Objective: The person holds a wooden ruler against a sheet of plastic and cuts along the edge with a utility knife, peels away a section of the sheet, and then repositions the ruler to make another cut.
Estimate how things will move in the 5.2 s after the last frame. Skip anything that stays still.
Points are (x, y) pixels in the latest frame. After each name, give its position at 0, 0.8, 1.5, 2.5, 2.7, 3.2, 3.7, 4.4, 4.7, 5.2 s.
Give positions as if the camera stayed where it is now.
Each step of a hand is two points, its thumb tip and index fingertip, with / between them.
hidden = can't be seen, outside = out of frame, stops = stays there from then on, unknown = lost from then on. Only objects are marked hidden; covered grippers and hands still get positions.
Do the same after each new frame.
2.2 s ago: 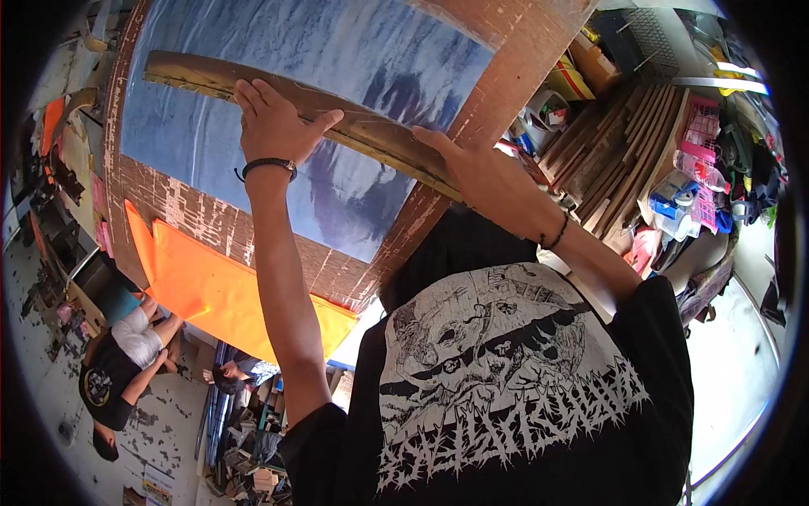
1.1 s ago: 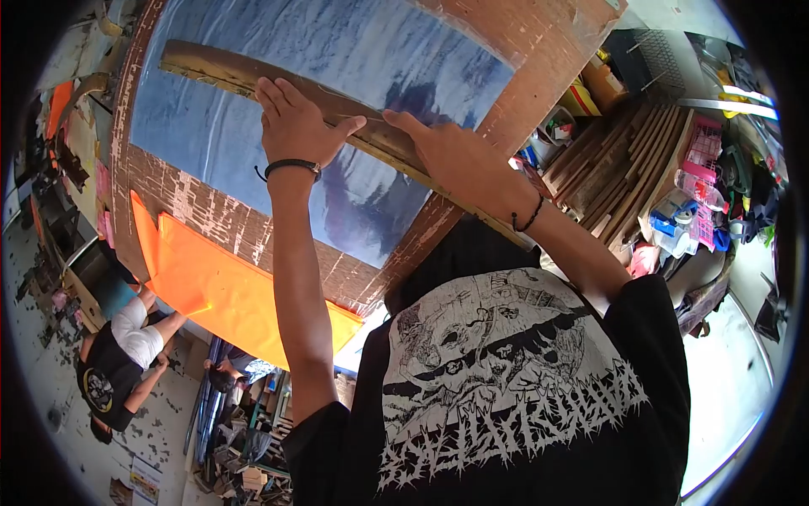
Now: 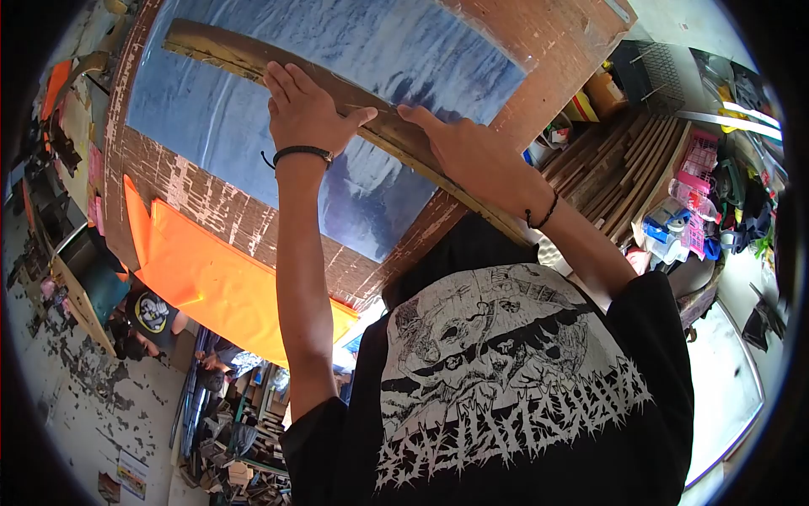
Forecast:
right hand: (437, 147)/(416, 105) (439, 144)/(421, 109) (506, 199)/(486, 156) (509, 196)/(487, 155) (463, 160)/(440, 123) (493, 183)/(468, 144) (458, 157)/(435, 121) (517, 201)/(493, 166) (457, 156)/(437, 119) (480, 179)/(457, 141)

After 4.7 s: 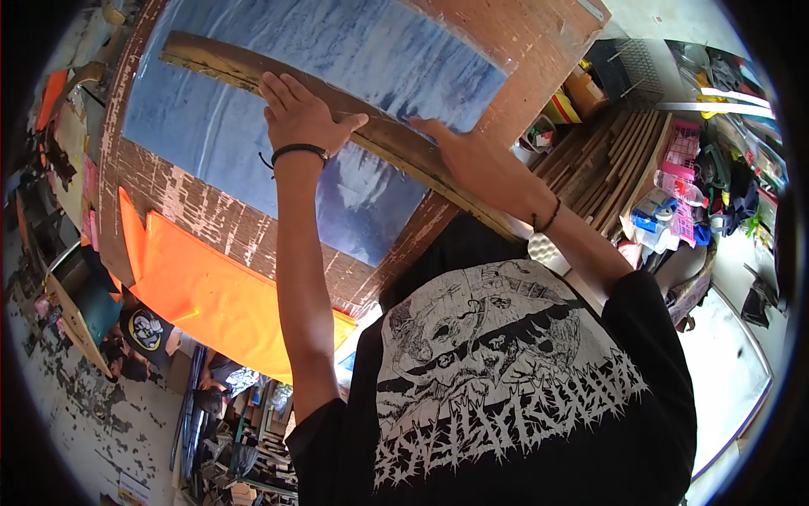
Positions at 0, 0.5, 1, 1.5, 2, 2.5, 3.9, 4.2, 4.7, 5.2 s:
red utility knife: hidden hidden (386, 108) (390, 111) (394, 113) hidden (452, 132) (475, 139) (513, 151) (546, 164)
right hand: (445, 155)/(425, 122) (468, 177)/(444, 142) (404, 124)/(384, 95) (455, 170)/(429, 135) (417, 134)/(394, 99) (431, 150)/(407, 117) (464, 150)/(439, 112) (337, 89)/(314, 58) (379, 121)/(352, 87) (544, 174)/(541, 132)

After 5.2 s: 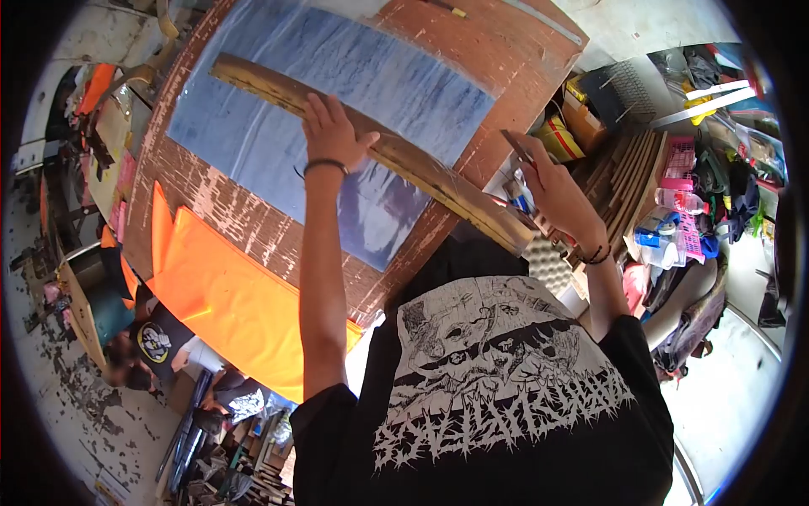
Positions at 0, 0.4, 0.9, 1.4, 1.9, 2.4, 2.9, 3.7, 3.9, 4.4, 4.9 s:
long wooden ruler: (377, 144) (359, 135) (352, 131) (344, 124) (362, 62) (358, 53) (360, 52) (389, 50) stops
red utility knife: (526, 159) (524, 186) (506, 192) (483, 194) (527, 97) (508, 67) (509, 68) (456, 128) stops
left hand: (376, 135)/(327, 97) (473, 206)/(458, 166) (476, 153)/(474, 128) (347, 153)/(333, 141) (371, 159)/(355, 142) (442, 183)/(416, 153) (440, 181)/(428, 159) (433, 175)/(430, 164) (438, 178)/(428, 163) (443, 185)/(427, 159) (432, 177)/(429, 159)
right hand: (525, 168)/(518, 133) (504, 199)/(519, 173) (489, 210)/(505, 173) (473, 234)/(483, 186) (519, 134)/(518, 81) (506, 92)/(499, 57) (501, 90)/(498, 52) (448, 141)/(446, 120) stops

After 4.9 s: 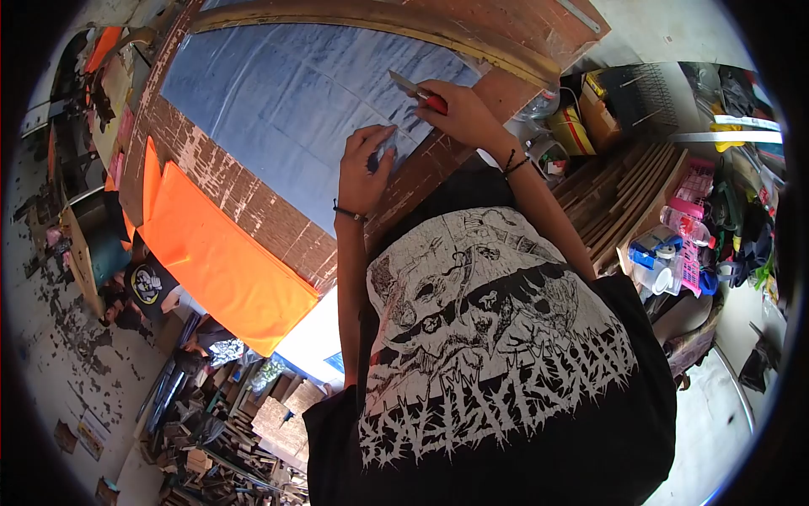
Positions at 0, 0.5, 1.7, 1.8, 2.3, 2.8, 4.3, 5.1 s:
red utility knife: (430, 100) (430, 80) stops
right hand: (417, 113)/(417, 94) (405, 86)/(405, 65) (407, 154)/(406, 136) (408, 153)/(406, 135) (410, 151)/(405, 137) (412, 152)/(403, 138) (413, 149)/(406, 135) (429, 128)/(426, 117)

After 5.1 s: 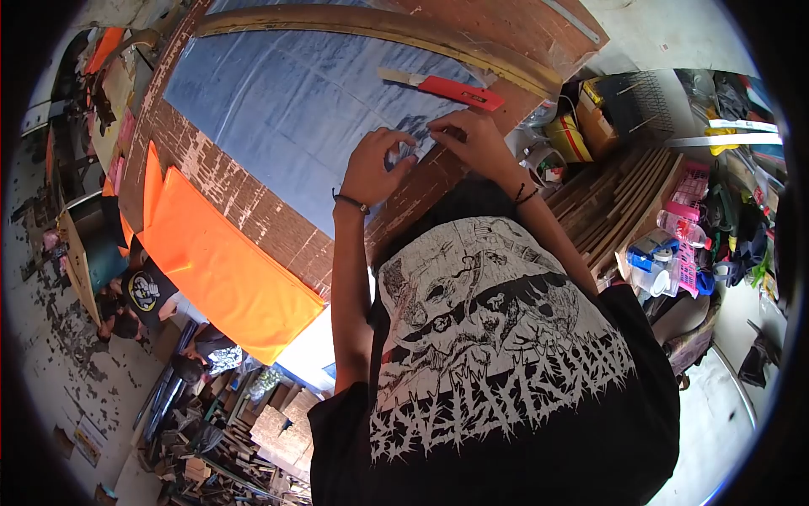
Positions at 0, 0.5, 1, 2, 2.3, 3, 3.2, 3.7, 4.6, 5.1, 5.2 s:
left hand: (413, 162)/(411, 146) (419, 162)/(407, 149) (419, 162)/(402, 148) (415, 160)/(408, 145) (415, 156)/(397, 150) (375, 163)/(377, 172) (357, 167)/(367, 177) (407, 163)/(402, 154) (419, 166)/(407, 152) (415, 166)/(406, 155) (414, 168)/(407, 159)

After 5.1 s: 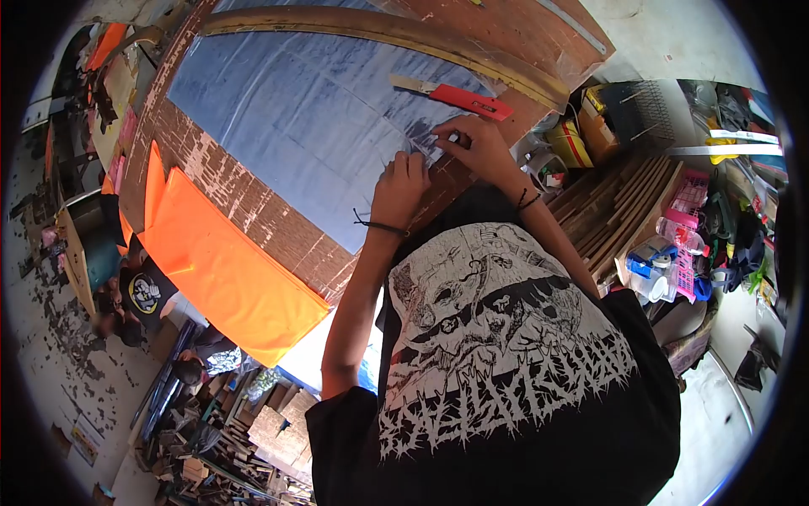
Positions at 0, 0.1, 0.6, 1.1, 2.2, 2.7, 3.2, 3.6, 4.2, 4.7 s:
long wooden ruler: (394, 28) (394, 28) (394, 28) (394, 28) (327, 20) (306, 58) (319, 98) (321, 95) (320, 93) (334, 104)
bluish clear plastic sheet: (324, 102) (323, 103) (323, 103) (314, 121) stops
left hand: (424, 173)/(415, 162) (423, 176)/(416, 167) (423, 177)/(417, 169) (427, 174)/(422, 165) (361, 110)/(330, 90) (312, 115)/(294, 99) (332, 90)/(277, 53) stops
right hand: (443, 146)/(437, 133) (440, 148)/(437, 134) (438, 153)/(436, 143) (440, 155)/(436, 142) (473, 76)/(479, 38) (438, 147)/(456, 100) (415, 198)/(432, 164) (419, 193)/(435, 158) (417, 195)/(434, 158) (430, 207)/(451, 168)

